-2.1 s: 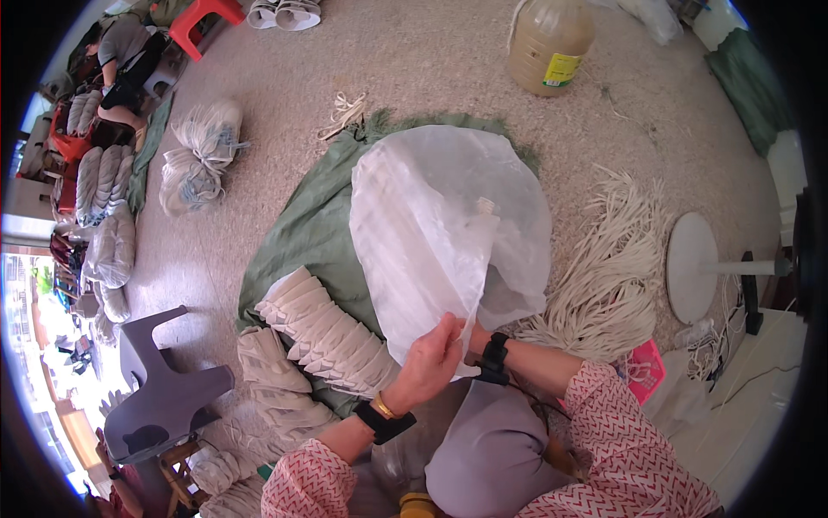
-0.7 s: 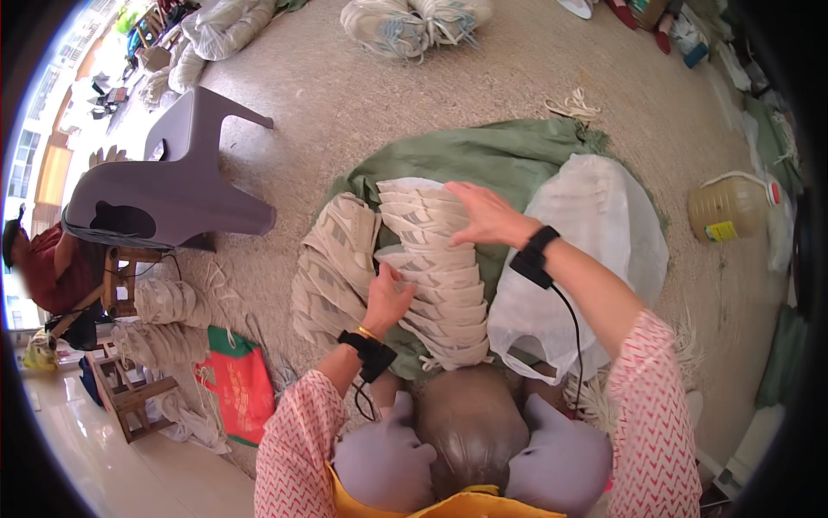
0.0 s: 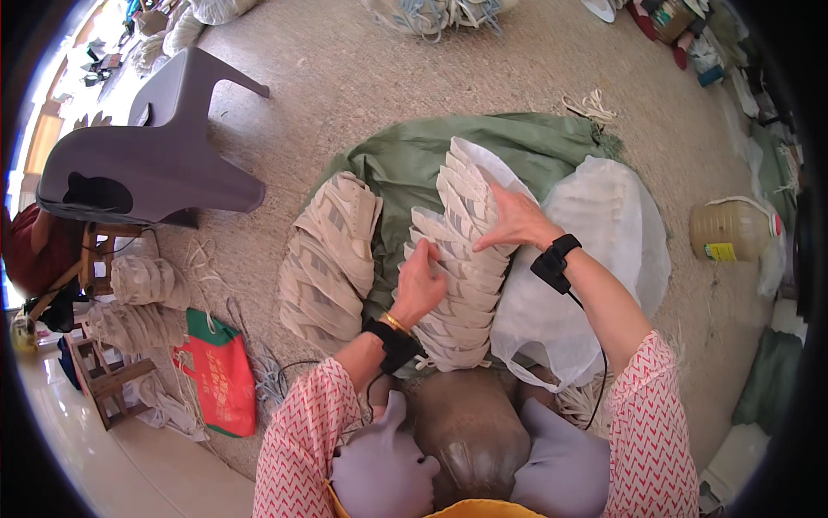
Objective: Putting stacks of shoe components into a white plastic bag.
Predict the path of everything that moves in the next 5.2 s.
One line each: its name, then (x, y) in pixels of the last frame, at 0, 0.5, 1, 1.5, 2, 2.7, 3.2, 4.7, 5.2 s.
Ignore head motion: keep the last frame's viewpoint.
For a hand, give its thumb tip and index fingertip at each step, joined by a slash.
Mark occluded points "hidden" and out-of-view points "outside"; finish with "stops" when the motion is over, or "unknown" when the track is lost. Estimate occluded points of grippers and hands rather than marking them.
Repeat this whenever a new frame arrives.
white plastic bag: (593, 259) (593, 259) (593, 259) (593, 259) (593, 259) (593, 259) (593, 259) (631, 276) (633, 274)
stack of beige shoe uppers: (479, 205) (485, 201) (481, 177) (499, 210) (503, 216) (526, 217) (546, 236) (577, 399) (572, 396)
stack of beige shoe uppers: (455, 308) (454, 310) (458, 314) (458, 314) (458, 314) (458, 314) (438, 306) (548, 371) (548, 371)
left hand: (436, 271)/(428, 256) (450, 257)/(427, 252) (456, 221)/(426, 234) (501, 241)/(445, 233) (504, 255)/(455, 241) (522, 268)/(481, 251) (479, 291)/(438, 249) (590, 323)/(606, 281) (606, 255)/(608, 245)
right hand: (479, 247)/(487, 194) (480, 248)/(489, 202) (474, 234)/(483, 194) (504, 272)/(502, 252) (499, 230)/(483, 217) (495, 233)/(490, 226) (536, 218)/(529, 209) (600, 416)/(599, 395) (599, 418)/(596, 397)

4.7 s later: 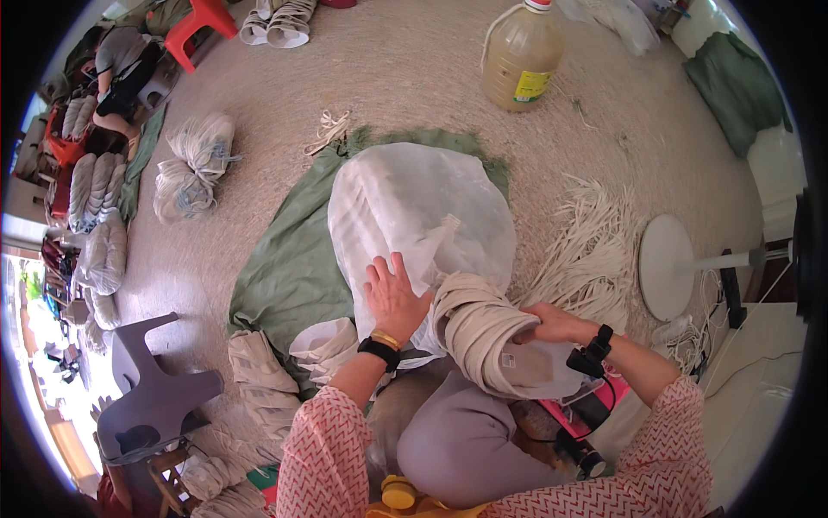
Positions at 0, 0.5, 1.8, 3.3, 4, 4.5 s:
white plastic bag: (420, 227) (424, 222) (424, 201) (417, 217) (413, 209) (428, 205)
stack of beige shoe uppers: (498, 339) (488, 341) (479, 260) (468, 211) (457, 236) hidden
left hand: (422, 291)/(394, 257) (372, 245)/(361, 241) (389, 229)/(388, 224) (416, 291)/(414, 271) (391, 267)/(388, 258) (389, 245)/(378, 240)
right hand: (519, 340)/(509, 323) (516, 344)/(505, 328) (487, 252)/(471, 247) (435, 215)/(421, 205) (455, 238)/(458, 226) (525, 226)/(525, 214)

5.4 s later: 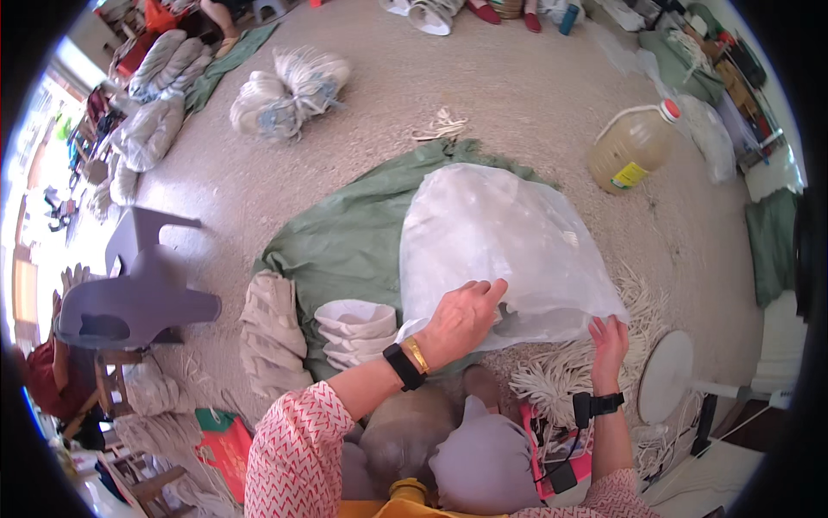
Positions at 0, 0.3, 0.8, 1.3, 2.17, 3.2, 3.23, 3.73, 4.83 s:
stack of beige shoe uppers: (356, 334) (356, 334) (359, 345) (357, 336) (362, 369) (430, 322) (432, 323) (467, 344) (557, 346)
left hand: (491, 312)/(494, 293) (402, 314)/(390, 296) (353, 359)/(357, 378) (358, 338)/(341, 349) (355, 351)/(353, 328) (337, 260)/(393, 265) (343, 261)/(398, 268) (394, 279)/(438, 293) (523, 311)/(503, 302)
right hand: (613, 318)/(610, 308) (575, 331)/(573, 324) (376, 348)/(363, 318) (371, 375)/(360, 358) (374, 351)/(378, 345) (473, 302)/(483, 294) (474, 307)/(482, 299) (517, 360)/(513, 325) (546, 391)/(565, 360)

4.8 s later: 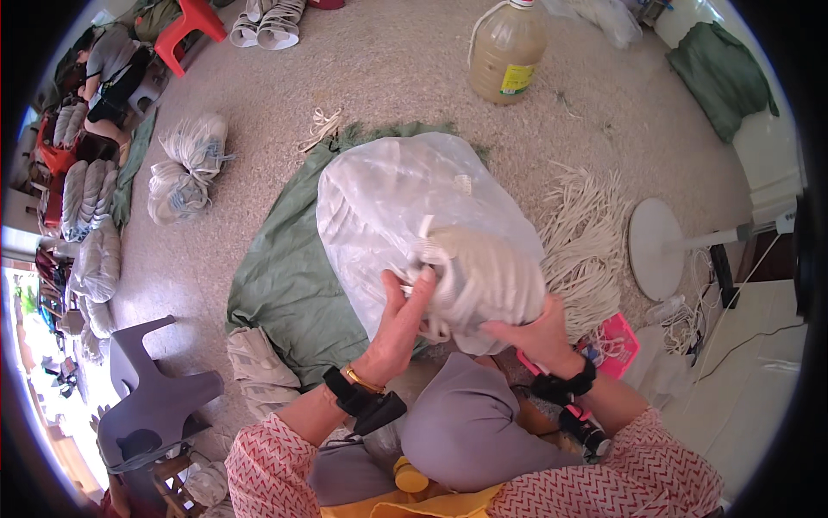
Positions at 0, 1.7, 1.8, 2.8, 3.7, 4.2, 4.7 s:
stack of beige shoe uppers: (476, 285) (520, 256) (520, 253) (475, 250) (446, 246) (444, 257) (444, 264)
left hand: (418, 270)/(412, 266) (463, 267)/(464, 247) (461, 265)/(462, 245) (433, 223)/(431, 208) (478, 260)/(479, 240) (487, 263)/(481, 248) (491, 250)/(475, 243)
right hand: (490, 332)/(500, 292) (525, 242)/(535, 231) (526, 240)/(535, 228) (479, 223)/(487, 219) (464, 224)/(454, 231) (494, 221)/(508, 214) (510, 199)/(511, 181)

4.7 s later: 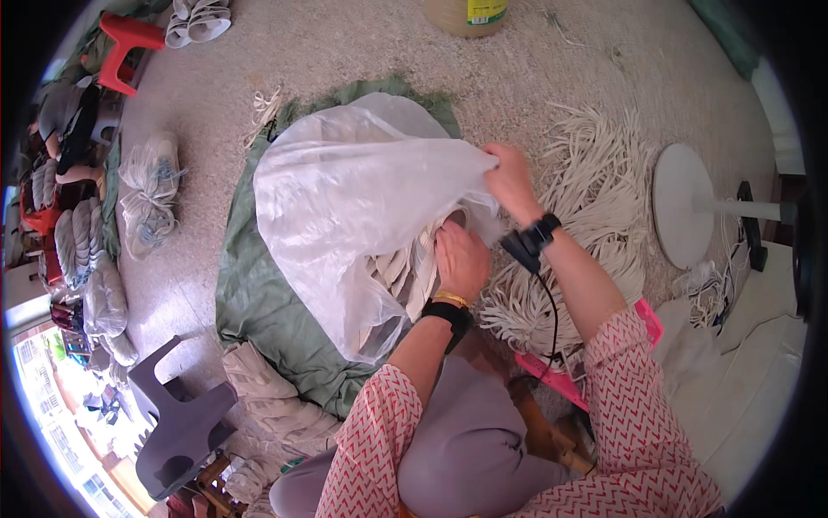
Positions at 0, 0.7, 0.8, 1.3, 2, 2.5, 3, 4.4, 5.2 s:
white plastic bag: (362, 201) (367, 219) (364, 218) (358, 217) (359, 204) (340, 204) (337, 203) (345, 189) (337, 192)
stack of beige shoe uppers: (414, 259) (383, 293) (380, 292) (379, 296) (366, 278) (366, 276) (371, 280) (387, 257) (391, 241)
left hand: (472, 234)/(452, 226) (439, 284)/(436, 270) (439, 280)/(434, 268) (439, 282)/(430, 266) (434, 271)/(426, 251) (422, 275)/(415, 265) (416, 288)/(400, 272) (335, 305)/(333, 280) (365, 296)/(348, 279)
right hand: (490, 165)/(489, 141) (499, 314)/(496, 301) (491, 286)/(494, 271) (440, 135)/(449, 140) (467, 123)/(482, 132) (438, 319)/(427, 314) (417, 278)/(414, 264) (382, 238)/(382, 225) (388, 222)/(391, 206)

